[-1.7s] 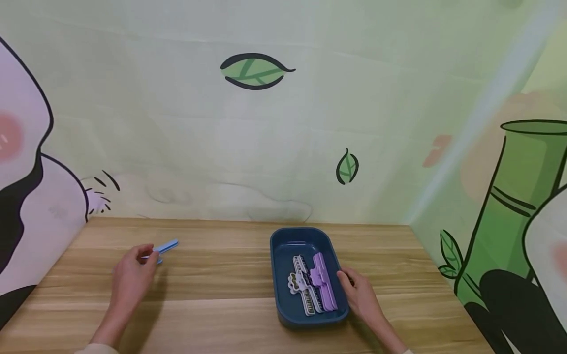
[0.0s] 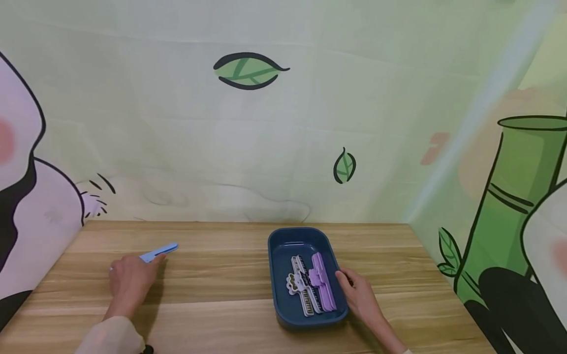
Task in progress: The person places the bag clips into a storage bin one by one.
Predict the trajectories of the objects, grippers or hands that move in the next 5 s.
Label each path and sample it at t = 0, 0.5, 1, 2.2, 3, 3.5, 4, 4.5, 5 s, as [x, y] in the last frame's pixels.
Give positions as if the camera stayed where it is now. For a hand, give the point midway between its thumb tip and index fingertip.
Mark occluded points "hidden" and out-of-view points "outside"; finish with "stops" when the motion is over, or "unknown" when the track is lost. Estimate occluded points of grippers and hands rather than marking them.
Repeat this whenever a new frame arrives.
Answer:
light blue bag clip: [147, 257] [146, 255] [147, 256] [158, 253] [163, 248] [164, 242] stops
left hand: [158, 256] [152, 254] [151, 258] [160, 249] [164, 243] [165, 238] stops

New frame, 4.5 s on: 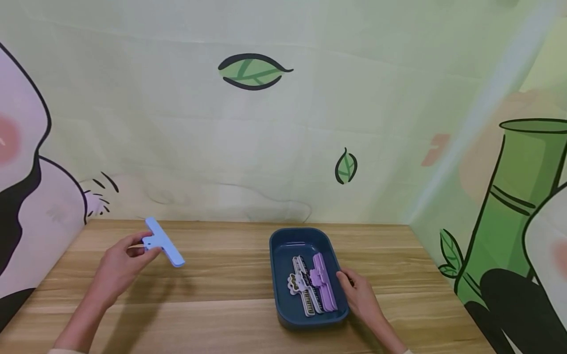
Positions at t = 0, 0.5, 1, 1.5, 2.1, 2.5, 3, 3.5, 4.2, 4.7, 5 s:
light blue bag clip: [164, 242] [164, 242] [180, 245] [199, 247] [220, 249] [239, 251] [261, 260] [275, 265] [283, 273] [284, 278] [281, 289]
left hand: [165, 235] [166, 234] [181, 235] [199, 238] [220, 239] [237, 242] [257, 248] [272, 253] [282, 259] [283, 263] [284, 264]

